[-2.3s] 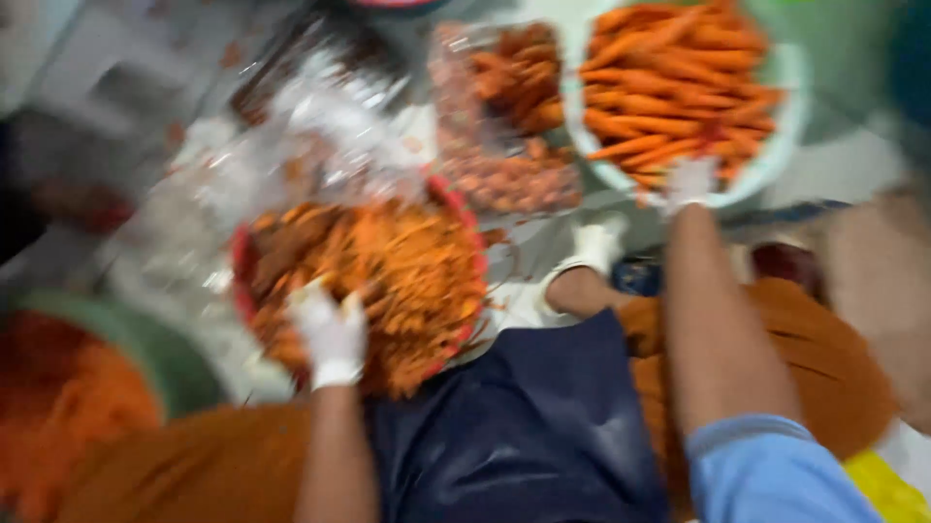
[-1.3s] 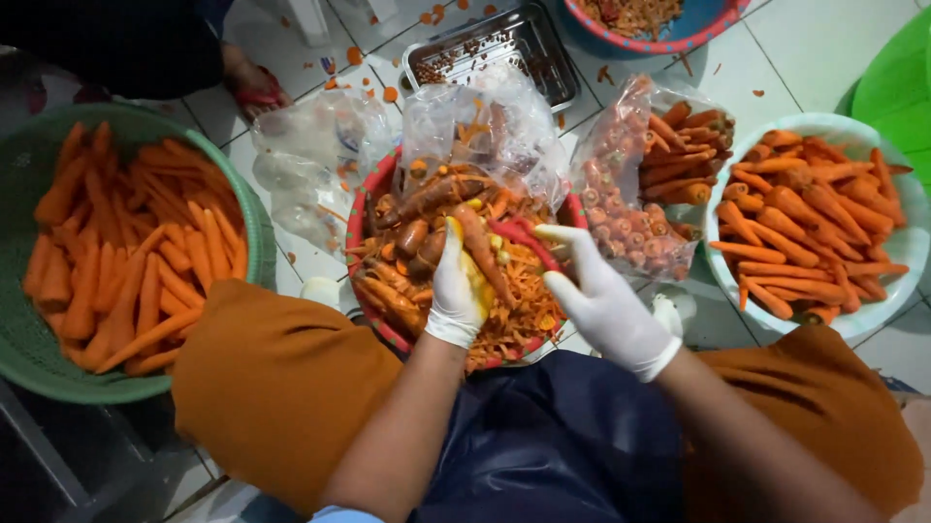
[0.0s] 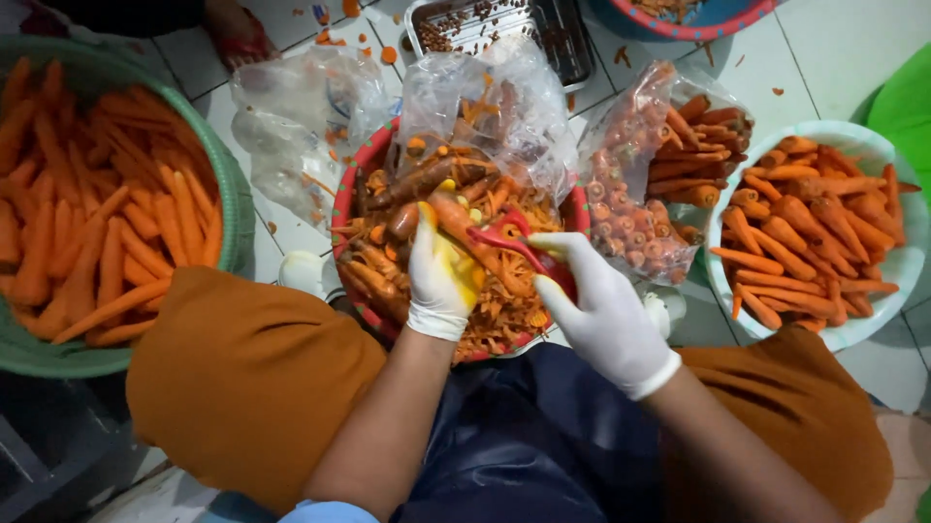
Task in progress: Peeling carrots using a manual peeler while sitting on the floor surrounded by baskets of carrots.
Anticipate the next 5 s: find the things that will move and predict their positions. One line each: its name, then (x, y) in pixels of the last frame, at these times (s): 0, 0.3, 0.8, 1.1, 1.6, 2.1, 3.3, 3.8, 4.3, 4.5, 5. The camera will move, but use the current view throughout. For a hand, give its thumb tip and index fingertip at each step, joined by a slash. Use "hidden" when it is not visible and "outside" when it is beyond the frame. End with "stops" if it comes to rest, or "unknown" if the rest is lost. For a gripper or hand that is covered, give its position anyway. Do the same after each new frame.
red peeler: (518, 241) (484, 234) (564, 293) (499, 247) (560, 303) (492, 256) (535, 268) (516, 285) (500, 247) (505, 272) (508, 245)
tapered carrot: (468, 238) (477, 246) (458, 235) (476, 257) (451, 235) (453, 242) (452, 232) (451, 238) (478, 254) (452, 238) (464, 240)
left hand: (411, 209)/(449, 203) (426, 212)/(461, 201) (391, 205)/(425, 199) (415, 211)/(448, 209) (386, 205)/(421, 195) (403, 204)/(431, 196) (397, 208)/(426, 190) (397, 211)/(426, 195) (425, 211)/(452, 202) (401, 209)/(434, 196) (417, 212)/(445, 198)
right hand: (536, 286)/(531, 241) (515, 283)/(507, 254) (585, 327)/(575, 294) (520, 290)/(511, 247) (580, 335)/(568, 301) (517, 298)/(510, 271) (564, 306)/(551, 270) (543, 320)/(534, 294) (523, 285)/(514, 246) (533, 312)/(527, 284) (532, 289)/(523, 250)

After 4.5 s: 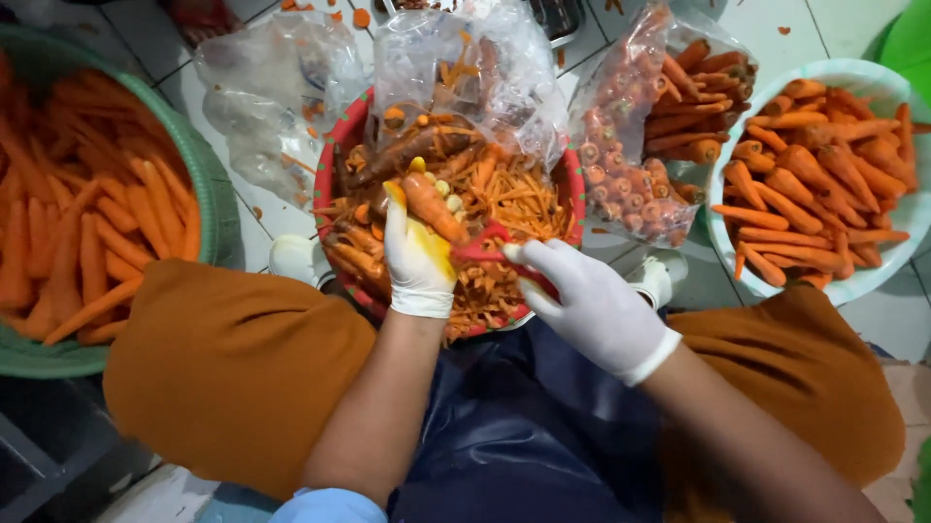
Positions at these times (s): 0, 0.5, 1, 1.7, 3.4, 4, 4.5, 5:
red peeler: (492, 247) (493, 219) (539, 283) (484, 252) hidden (605, 143) (491, 228) (513, 297)
tapered carrot: (436, 212) (450, 214) (422, 217) (438, 214) hidden (548, 192) (434, 214) (399, 202)
left hand: (379, 184)/(415, 168) (397, 186)/(426, 169) (362, 187)/(387, 165) (385, 188)/(414, 171) unknown
right hand: (523, 288)/(515, 259) (520, 264)/(509, 223) (572, 308)/(558, 280) (514, 297)/(507, 260) (607, 183)/(620, 175) (581, 200)/(585, 164) (519, 266)/(510, 218) (548, 322)/(536, 294)

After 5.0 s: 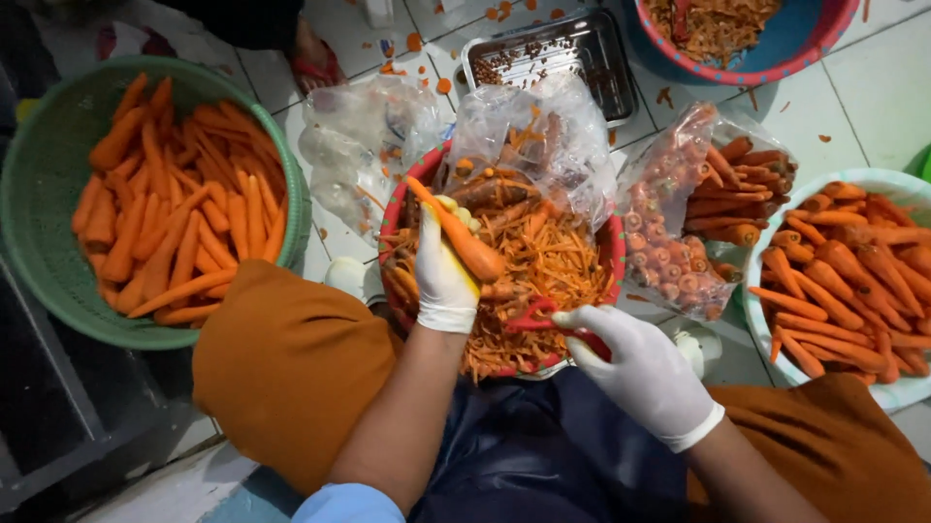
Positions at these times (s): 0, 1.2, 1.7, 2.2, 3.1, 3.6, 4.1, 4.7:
red peeler: (544, 318) (516, 258) (536, 273) (521, 276) (532, 286) (523, 255) (525, 306) (511, 276)
tapered carrot: (457, 232) (487, 244) (469, 228) (463, 235) (470, 239) (483, 240) (455, 237) (471, 244)
left hand: (425, 208)/(449, 208) (456, 217)/(468, 219) (440, 202)/(457, 210) (426, 210)/(447, 216) (425, 204)/(451, 213) (457, 208)/(477, 210) (411, 200)/(437, 212) (439, 211)/(464, 224)
right hand: (572, 342)/(564, 317) (533, 297)/(534, 267) (557, 310)/(557, 283) (543, 318)/(544, 303) (553, 329)/(554, 307) (543, 295)/(540, 261) (547, 333)/(543, 308) (534, 322)/(529, 292)

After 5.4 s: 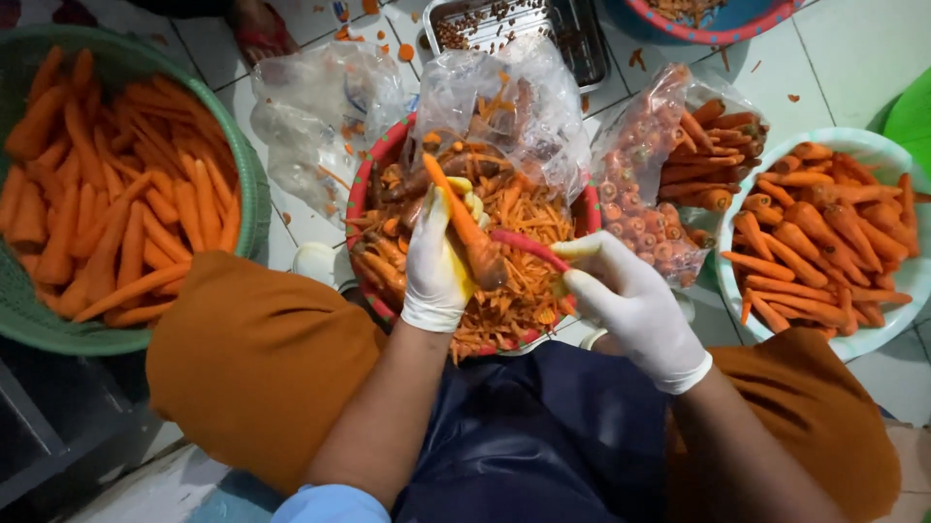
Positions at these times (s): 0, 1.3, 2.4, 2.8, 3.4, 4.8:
red peeler: (529, 247) (520, 278) (543, 235) (500, 253) (500, 258) (502, 244)
tapered carrot: (465, 222) (435, 219) (477, 231) (468, 227) (456, 214) (458, 220)
left hand: (435, 187)/(459, 188) (389, 184)/(416, 182) (441, 192)/(469, 182) (434, 193)/(460, 189) (426, 187)/(451, 187) (421, 188)/(450, 179)
right hand: (568, 277)/(556, 249) (550, 312)/(541, 281) (570, 270)/(563, 236) (527, 297)/(529, 266) (528, 304)/(528, 272) (526, 287)/(523, 254)

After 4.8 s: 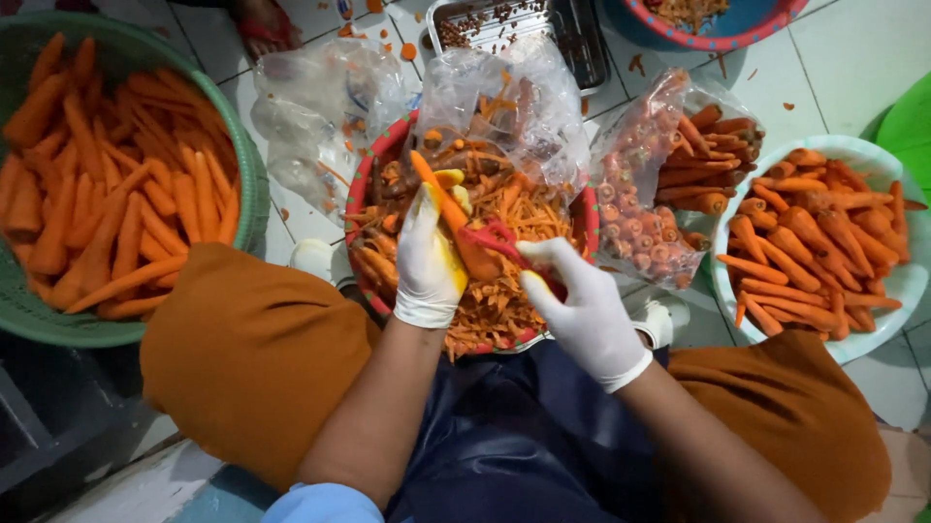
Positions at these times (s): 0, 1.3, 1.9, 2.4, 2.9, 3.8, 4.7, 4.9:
red peeler: (500, 243) (521, 298) (516, 256) (501, 252) (509, 273) (491, 249) (585, 292) (642, 281)
tapered carrot: (457, 218) (430, 216) (456, 223) (459, 222) (448, 223) (443, 224) (550, 252) (606, 249)
left hand: (420, 186)/(449, 177) (393, 182)/(423, 174) (420, 186)/(450, 179) (419, 191)/(452, 182) (415, 188)/(450, 177) (400, 185)/(434, 185) (523, 242)/(541, 236) (542, 243)/(559, 228)
right hand: (524, 286)/(521, 253) (548, 328)/(546, 298) (536, 301)/(533, 269) (530, 292)/(525, 256) (538, 311)/(529, 279) (515, 292)/(507, 253) (576, 314)/(583, 262) (643, 302)/(645, 270)

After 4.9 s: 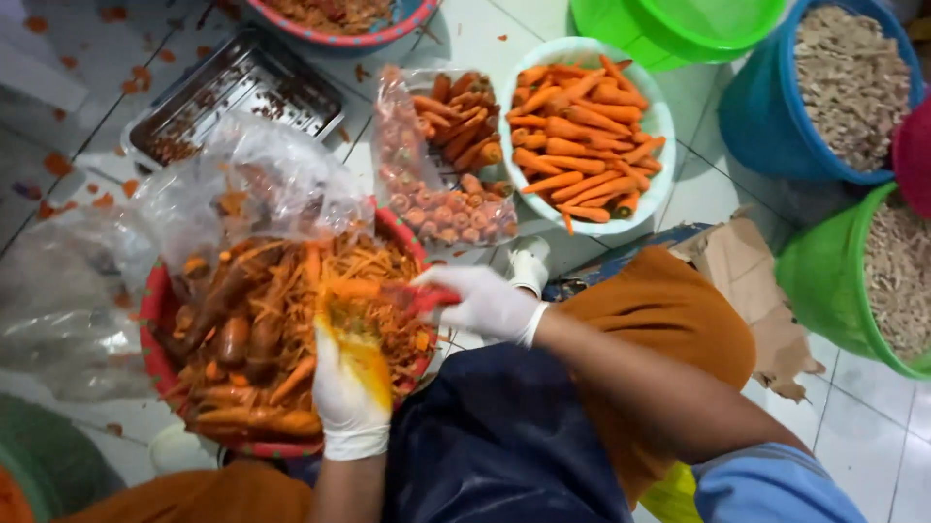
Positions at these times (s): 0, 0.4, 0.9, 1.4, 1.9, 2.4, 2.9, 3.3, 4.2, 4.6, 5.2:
red peeler: (422, 296) (581, 125) (556, 89) (483, 143) (452, 182) (450, 185) (449, 178) (461, 143) (350, 251) (357, 273) (321, 328)
tapered carrot: (372, 292) (557, 145) (585, 85) (541, 113) stops
slender unpeeled carrot: hidden hidden hidden hidden hidden hidden hidden (456, 164) (297, 303) (298, 311) (289, 354)
pair of unpeeled carrots: hidden hidden hidden hidden hidden hidden hidden (463, 170) (269, 287) (282, 299) (282, 299)
left hand: (317, 324)/(329, 296) (334, 307)/(358, 281) (343, 300)/(365, 280) (342, 306)/(364, 286) (342, 309)/(361, 285) (343, 309)/(365, 288) (342, 312)/(365, 291) (339, 310)/(360, 288) (254, 335)/(248, 324) (273, 328)/(264, 318) (225, 346)/(254, 333)
right hand: (433, 315)/(420, 283) (565, 147)/(556, 148) (552, 109)/(555, 99) (502, 160)/(489, 151) (475, 199)/(457, 189) (463, 203)/(465, 191) (468, 193)/(464, 183) (477, 172)/(484, 163) (342, 277)/(338, 265) (339, 300)/(339, 275) (348, 353)/(320, 308)

